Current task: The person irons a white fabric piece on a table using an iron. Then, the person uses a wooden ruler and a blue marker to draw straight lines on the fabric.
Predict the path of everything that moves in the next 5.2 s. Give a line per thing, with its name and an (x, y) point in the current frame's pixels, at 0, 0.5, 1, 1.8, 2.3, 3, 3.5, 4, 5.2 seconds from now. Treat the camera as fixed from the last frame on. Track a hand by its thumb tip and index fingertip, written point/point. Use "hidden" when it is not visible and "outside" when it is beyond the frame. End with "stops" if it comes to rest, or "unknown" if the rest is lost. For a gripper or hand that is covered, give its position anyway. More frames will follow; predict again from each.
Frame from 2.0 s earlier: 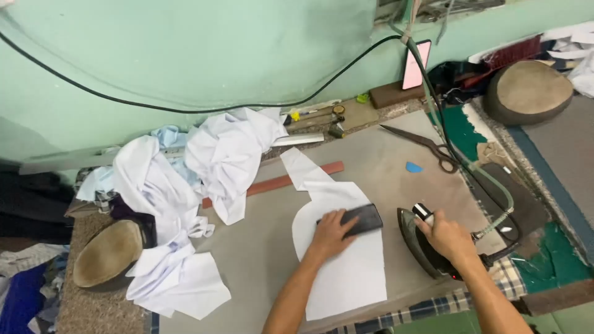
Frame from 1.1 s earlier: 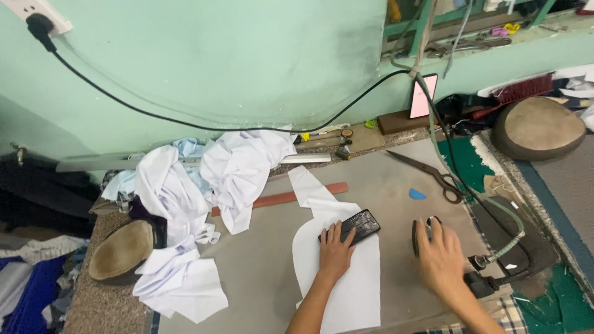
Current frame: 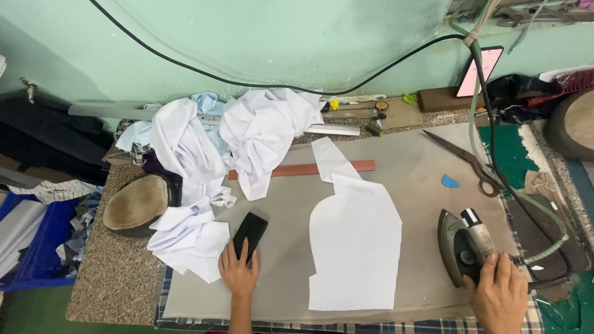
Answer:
steam iron: (467, 247) (467, 246) (465, 250) (466, 249) (465, 255) (336, 265) (323, 228) (336, 213) (452, 242)
black rectangular pressing block: (247, 239) (244, 246) (244, 246) (244, 246) (244, 246) (244, 250) (333, 283) (347, 271) (351, 211)
left hand: (253, 252)/(246, 240) (294, 239)/(282, 229) (396, 283)/(392, 283) (393, 257)/(397, 238) (341, 278)/(344, 277) (255, 257)/(243, 242) (343, 298)/(339, 271) (358, 283)/(354, 263) (359, 226)/(361, 206)
right hand: (467, 278)/(493, 257) (465, 278)/(493, 255) (465, 284)/(492, 258) (465, 285)/(493, 257) (467, 241)/(478, 233) (317, 263)/(328, 249) (301, 234)/(313, 218) (310, 208)/(325, 202) (465, 276)/(479, 249)

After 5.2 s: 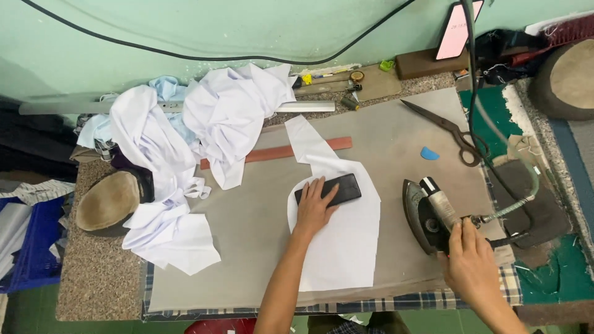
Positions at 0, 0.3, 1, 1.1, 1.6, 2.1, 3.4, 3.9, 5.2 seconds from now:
steam iron: (431, 217) (431, 219) (431, 217) (431, 220) (319, 217) (325, 282) (328, 289) (298, 233) (428, 218)
black rectangular pressing block: (329, 191) (327, 191) (240, 211) (236, 213) (235, 216) (235, 216) outside (316, 289) (330, 179)
left hand: (338, 206)/(339, 186) (334, 203)/(334, 183) (250, 219)/(240, 203) (248, 223)/(238, 208) (246, 263)/(221, 259) (246, 262)/(221, 254) outside (330, 301)/(320, 278) (336, 194)/(340, 176)
right hand: (443, 251)/(458, 222) (456, 250)/(454, 229) (444, 235)/(455, 210) (430, 211)/(444, 199) (299, 215)/(315, 205) (302, 301)/(314, 281) (306, 308)/(310, 283) (275, 246)/(285, 230) (433, 223)/(450, 203)

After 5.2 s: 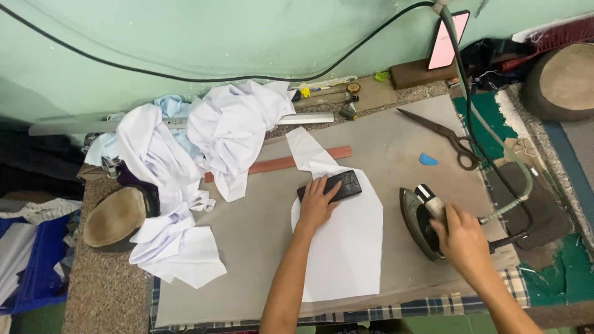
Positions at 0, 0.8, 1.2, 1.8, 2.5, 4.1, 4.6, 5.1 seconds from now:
steam iron: (429, 223) (413, 234) (318, 270) (361, 282) (378, 273) hidden hidden hidden
black rectangular pressing block: (330, 188) (235, 261) (239, 259) (239, 258) (303, 272) hidden (420, 245) (420, 245)
wooden ruler: (278, 163) (278, 163) (278, 163) (278, 163) (278, 163) (281, 163) (315, 168) (376, 176)
left hand: (337, 203)/(340, 184) (248, 268)/(231, 257) (251, 265)/(236, 252) (251, 265)/(236, 253) (310, 290)/(308, 267) outside (367, 245)/(369, 240) (388, 207)/(380, 189)
right hand: (433, 227)/(449, 206) (401, 209)/(413, 201) (304, 254)/(315, 237) (351, 255)/(366, 259) (360, 244)/(373, 250) (345, 156)/(338, 146) unknown

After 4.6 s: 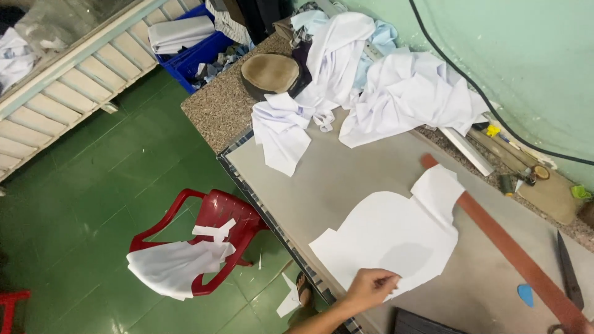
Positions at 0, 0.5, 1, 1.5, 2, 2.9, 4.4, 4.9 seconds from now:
black rectangular pressing block: (427, 326) (427, 326) (427, 326) (427, 326) outside (507, 304) (501, 307) (501, 307)
wooden ruler: (428, 192) (483, 255) (228, 236) (223, 209) (258, 181) (284, 195) (299, 154) (299, 154)
blue tailor's chalk: (525, 295) (525, 295) (522, 294) (527, 309) (425, 315) (478, 272) (346, 174) (346, 174)
left hand: (399, 282)/(402, 281) (455, 283)/(464, 266) (240, 286)/(241, 281) (220, 206)/(228, 206) (255, 185)/(259, 192) (286, 203)/(291, 206) (285, 250)/(289, 237) (327, 242)/(336, 236)

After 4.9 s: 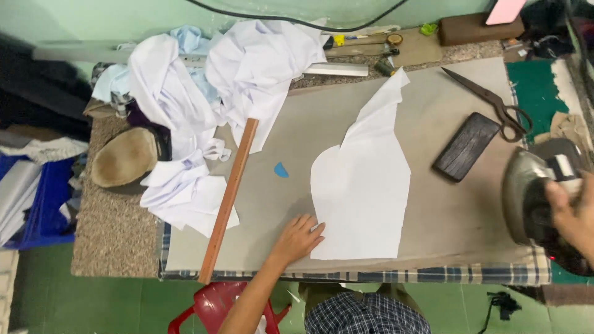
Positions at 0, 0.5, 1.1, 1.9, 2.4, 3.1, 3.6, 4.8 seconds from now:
steam iron: (543, 199) (350, 213) (309, 223) (574, 219) (588, 183) (571, 185) (557, 186) (557, 186)
wooden ruler: (229, 199) (229, 199) (231, 198) (231, 204) (234, 235) (229, 238) (198, 247) (318, 222)
blue tailor's chalk: (280, 170) (280, 170) (280, 170) (280, 170) (280, 170) (280, 170) (279, 179) (413, 258)
left hand: (324, 237)/(325, 226) (319, 239)/(321, 225) (255, 207)/(242, 192) (235, 210)/(229, 209) (248, 235)/(254, 236) (233, 243)/(238, 243) (200, 250)/(208, 254) (319, 216)/(317, 221)
right hand: (546, 186)/(565, 174) (346, 203)/(366, 197) (301, 215)/(323, 216) (582, 189)/outside (592, 181)/outside (283, 181)/(289, 175) (278, 182)/(280, 180) (413, 262)/(416, 257)

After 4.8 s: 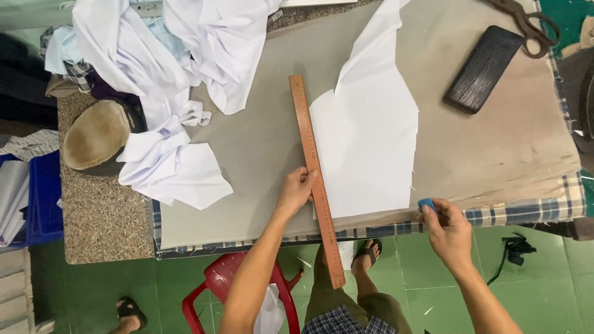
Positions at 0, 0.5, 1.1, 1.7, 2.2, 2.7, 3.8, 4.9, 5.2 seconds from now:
blue tailor's chalk: (426, 205) (424, 179) (422, 176) (345, 129) (323, 113) (319, 102) (320, 100) (337, 212) (366, 230)
right hand: (427, 209)/(430, 204) (427, 181)/(431, 178) (422, 179)/(426, 176) (344, 134)/(348, 131) (326, 121)/(327, 109) (322, 110)/(322, 98) (321, 109)/(322, 96) (337, 219)/(337, 206) (366, 241)/(366, 224)

